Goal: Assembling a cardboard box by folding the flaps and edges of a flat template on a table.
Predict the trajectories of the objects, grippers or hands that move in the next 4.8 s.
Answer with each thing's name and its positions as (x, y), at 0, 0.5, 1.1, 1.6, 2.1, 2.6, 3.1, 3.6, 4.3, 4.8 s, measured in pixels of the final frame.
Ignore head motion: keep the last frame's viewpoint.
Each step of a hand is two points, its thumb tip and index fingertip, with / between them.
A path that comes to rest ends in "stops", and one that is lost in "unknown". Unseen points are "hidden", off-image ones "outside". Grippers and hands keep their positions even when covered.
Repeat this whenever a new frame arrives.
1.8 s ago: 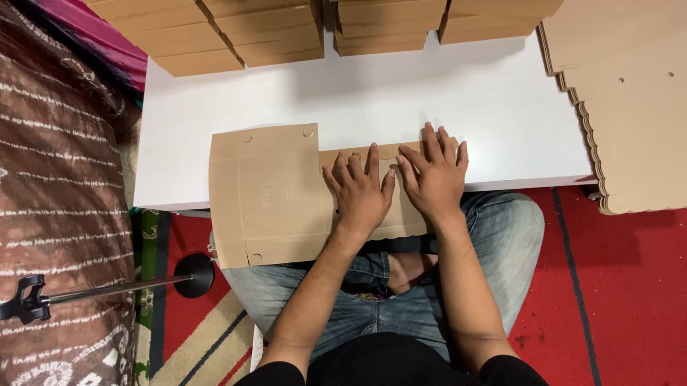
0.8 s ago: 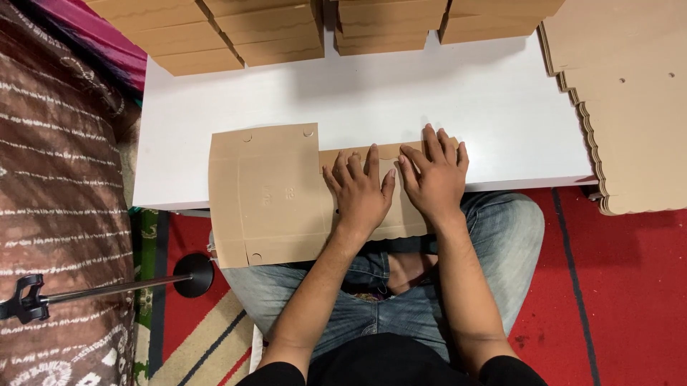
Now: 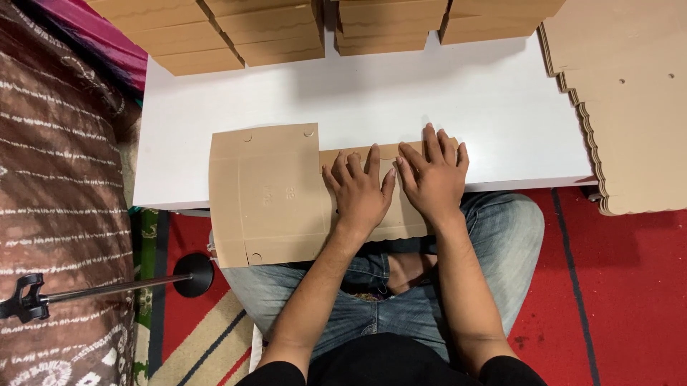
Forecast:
flat brown cardboard box template: (321, 196) (321, 196) (321, 196) (321, 197) (321, 196) (321, 197) (320, 196) (319, 196) (317, 190) (307, 184)
left hand: (393, 172)/(375, 150) (394, 173)/(376, 150) (394, 173)/(376, 150) (394, 173)/(376, 151) (393, 174)/(375, 150) (394, 173)/(374, 150) (393, 175)/(374, 151) (391, 178)/(374, 156) (412, 142)/(405, 149) (400, 126)/(395, 132)
right hand: (399, 158)/(401, 148) (403, 155)/(405, 151) (401, 156)/(405, 150) (399, 158)/(404, 145) (401, 156)/(405, 150) (399, 157)/(403, 147) (423, 154)/(429, 136) (445, 160)/(433, 142) (435, 149)/(440, 141) (421, 124)/(420, 129)

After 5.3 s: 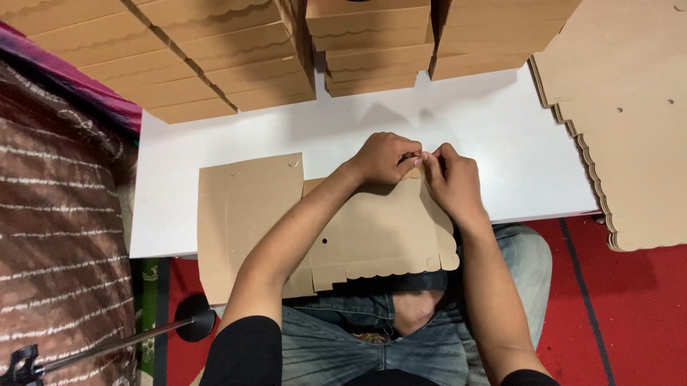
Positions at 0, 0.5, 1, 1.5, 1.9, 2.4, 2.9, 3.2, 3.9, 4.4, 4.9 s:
flat brown cardboard box template: (317, 223) (320, 226) (323, 216) (324, 218) (326, 213) stops
left hand: (415, 161)/(411, 164) (416, 163)/(408, 167) (421, 157)/(411, 160) (425, 160)/(418, 161) (427, 158)/(426, 161) (418, 156)/(410, 162) stops
right hand: (425, 152)/(431, 167) (424, 157)/(434, 169) (432, 151)/(436, 162) (440, 148)/(442, 164) (436, 149)/(440, 160) (431, 151)/(437, 162) (429, 151)/(440, 163) (432, 148)/(442, 165) (434, 150)/(439, 166) stops

